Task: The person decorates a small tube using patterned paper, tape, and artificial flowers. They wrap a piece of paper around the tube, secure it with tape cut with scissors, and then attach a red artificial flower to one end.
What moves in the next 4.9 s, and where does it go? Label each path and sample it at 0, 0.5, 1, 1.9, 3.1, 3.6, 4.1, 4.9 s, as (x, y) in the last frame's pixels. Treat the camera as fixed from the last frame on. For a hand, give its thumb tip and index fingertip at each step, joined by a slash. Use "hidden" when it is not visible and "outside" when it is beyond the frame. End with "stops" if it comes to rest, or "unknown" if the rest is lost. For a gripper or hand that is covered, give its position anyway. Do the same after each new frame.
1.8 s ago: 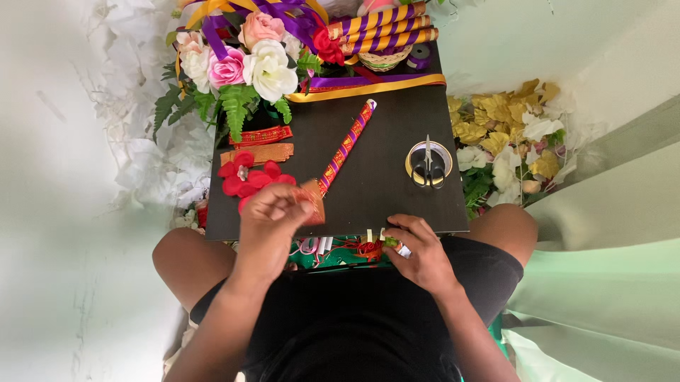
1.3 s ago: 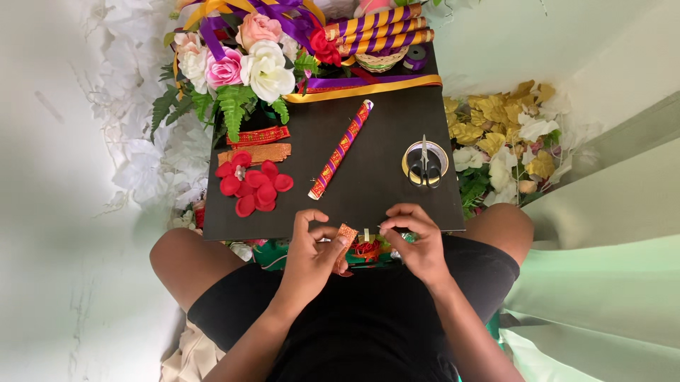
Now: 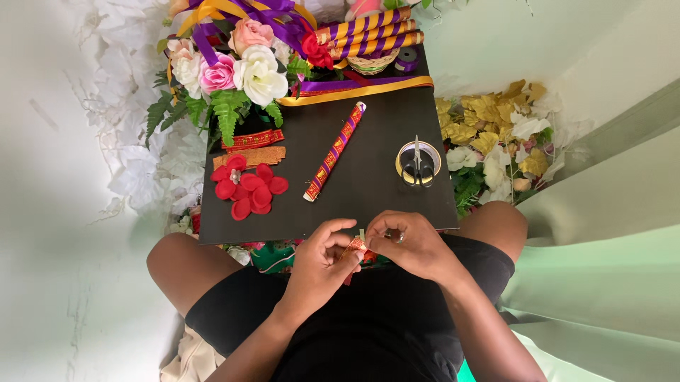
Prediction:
red and purple ribbon-wrapped tube: (335, 152) (335, 152) (335, 152) (351, 120) (327, 172) (335, 189) (340, 201) (337, 220)
orange patterned paper strip: (354, 257) (353, 259) (358, 252) (438, 240) (351, 157) (364, 162) (363, 167) (359, 180)
small piece of yellow tape: (358, 241) (357, 240) (357, 239) (454, 228) (331, 154) (337, 162) (341, 167) (346, 177)
left hand: (361, 253)/(357, 225) (362, 251)/(359, 228) (356, 244)/(340, 208) (356, 119)/(346, 118) (344, 173)/(340, 138) (344, 171)/(349, 148) (347, 172)/(354, 157) (345, 180)/(357, 163)
right hand: (370, 241)/(369, 250) (366, 243)/(365, 249) (374, 244)/(367, 230) (451, 238)/(444, 240) (346, 154)/(352, 139) (351, 160)/(353, 151) (354, 167)/(357, 159) (353, 178)/(355, 171)

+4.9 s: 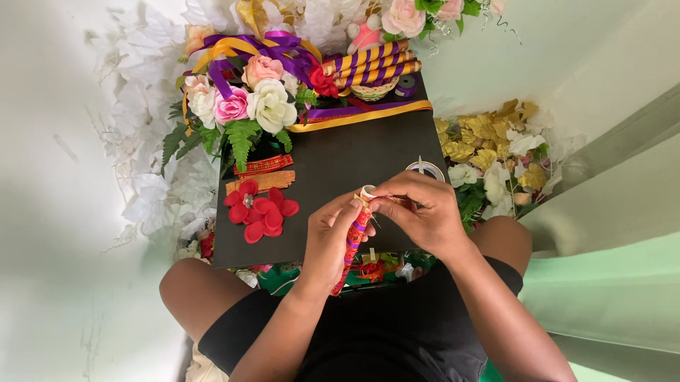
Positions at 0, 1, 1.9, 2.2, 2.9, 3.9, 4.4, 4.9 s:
red and purple ribbon-wrapped tube: (352, 241) (351, 243) (349, 247) (348, 245) (350, 235) (357, 253) stops
orange patterned paper strip: (374, 202) (370, 212) (369, 217) (368, 214) (373, 210) (380, 207) stops
small piece of yellow tape: (360, 199) (360, 213) (359, 221) (357, 216) (356, 212) hidden hidden hidden
left hand: (359, 202)/(369, 185) (354, 208)/(364, 198) (354, 215)/(363, 204) (357, 218)/(363, 204) (370, 229)/(353, 199) (365, 229)/(349, 192) (368, 231)/(364, 205) (367, 235)/(370, 207)
right hand: (368, 200)/(370, 194) (366, 213)/(365, 207) (364, 218)/(363, 212) (364, 216)/(362, 209) (363, 216)/(365, 206) (370, 211)/(366, 198) (377, 215)/(375, 195) (374, 217)/(381, 194)

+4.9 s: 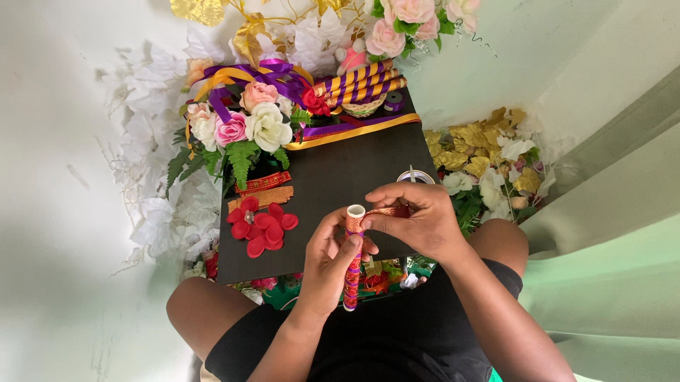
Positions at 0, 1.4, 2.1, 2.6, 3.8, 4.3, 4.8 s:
orange patterned paper strip: (370, 216) (362, 227) (359, 226) (357, 226) (363, 223) (362, 226) (359, 221)
right hand: (365, 222)/(370, 200) (370, 220)/(370, 216) (352, 236)/(364, 229) (364, 226)/(365, 220) (376, 219)/(375, 212) (373, 222)/(375, 213) (366, 223)/(373, 211)

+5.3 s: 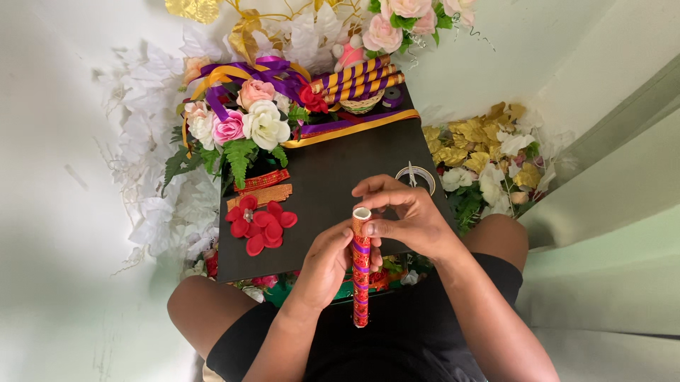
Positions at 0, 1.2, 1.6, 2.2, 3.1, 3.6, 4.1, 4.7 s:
red and purple ribbon-wrapped tube: (361, 266) (335, 255) (336, 258) (333, 256) (333, 247) (334, 227) (333, 227) (324, 247)
orange patterned paper strip: (361, 226) (339, 209) (341, 210) (339, 210) (346, 212) stops
small piece of yellow tape: hidden hidden (370, 258) (368, 258) (374, 216) (359, 219) hidden hidden
left hand: (351, 229)/(376, 221) (336, 216)/(346, 210) (339, 218)/(348, 210) (337, 218)/(346, 210) (346, 221)/(350, 207) (344, 219)/(347, 204) (348, 220)/(349, 202) (350, 219)/(349, 197)
right hand: (361, 238)/(356, 212) (372, 263)/(368, 257) (375, 241)/(375, 237) (373, 260)/(372, 256) (373, 223)/(383, 192) (364, 223)/(376, 185) (358, 214)/(367, 189) (360, 211)/(357, 201)

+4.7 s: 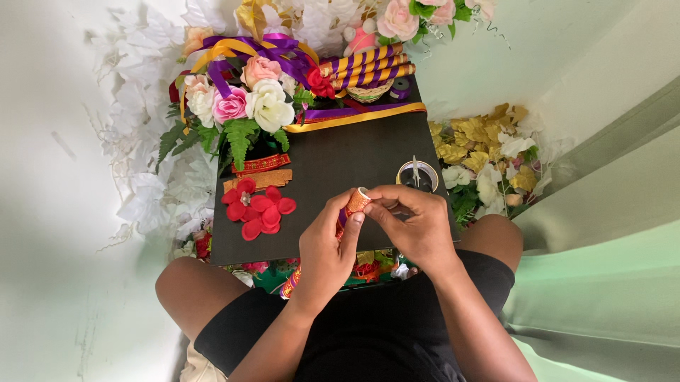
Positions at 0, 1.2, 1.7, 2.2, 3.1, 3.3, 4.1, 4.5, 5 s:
red and purple ribbon-wrapped tube: (329, 238) (340, 268) (337, 267) (337, 263) (344, 254) (335, 215) (351, 143) (356, 145) (342, 174)
orange patterned paper strip: (358, 202) (366, 225) (364, 224) (366, 220) (377, 204) (360, 163) (355, 137) stops
yellow tape roll: (416, 179) (416, 179) (416, 179) (416, 179) (416, 179) (416, 179) (416, 179) (416, 179) (362, 240)
small black-handled scissors: (415, 178) (415, 178) (415, 178) (415, 178) (415, 178) (415, 178) (420, 174) (412, 187) (402, 247)
small piece of yellow tape: hidden (365, 228) (362, 228) (364, 224) (378, 207) hidden hidden hidden hidden
left hand: (359, 210)/(358, 188) (360, 230)/(373, 229) (357, 230)/(371, 229) (361, 227)/(373, 223) (372, 227)/(378, 199) (363, 184)/(353, 162) (352, 153)/(341, 135) (360, 166)/(355, 133) (383, 261)/(357, 204)
right hand: (367, 203)/(366, 192) (371, 229)/(374, 223) (368, 228)/(370, 223) (369, 227)/(371, 222) (395, 200)/(388, 186) (443, 183)/(438, 183) (410, 195)/(417, 169) (420, 206)/(419, 178) (384, 273)/(379, 234)

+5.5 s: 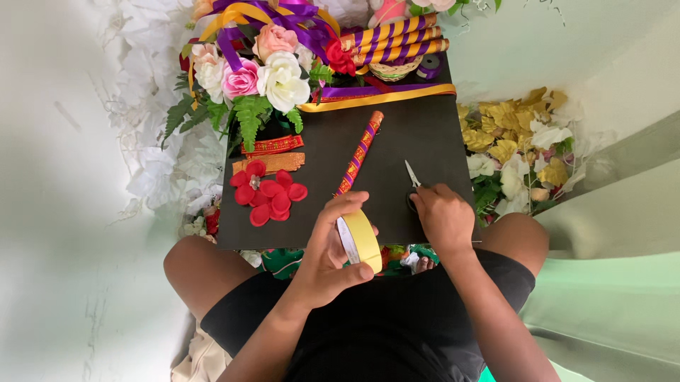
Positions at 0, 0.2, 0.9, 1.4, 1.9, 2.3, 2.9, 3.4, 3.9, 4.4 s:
yellow tape roll: (358, 242) (361, 239) (367, 235) (377, 260) (383, 266) (388, 276) (380, 272) (377, 261) (372, 260) (380, 269)
small black-handled scissors: (416, 187) (416, 186) (416, 186) (416, 186) (416, 186) (416, 186) (416, 186) (404, 199) (425, 208) (438, 256)
left hand: (375, 276)/(359, 204) (385, 297)/(364, 200) (395, 280)/(366, 196) (401, 298)/(389, 225) (408, 304)/(395, 236) (402, 321)/(384, 236) (395, 311)/(396, 248) (387, 291)/(387, 233) (383, 295)/(381, 231) (396, 312)/(396, 242)
right hand: (413, 197)/(420, 194) (408, 197)/(405, 188) (382, 233)/(391, 236) (396, 241)/(402, 247) (405, 245)/(415, 247) (405, 249)/(408, 249) (420, 184)/(418, 181) (423, 209)/(417, 179) (437, 229)/(417, 195) (447, 287)/(431, 260)

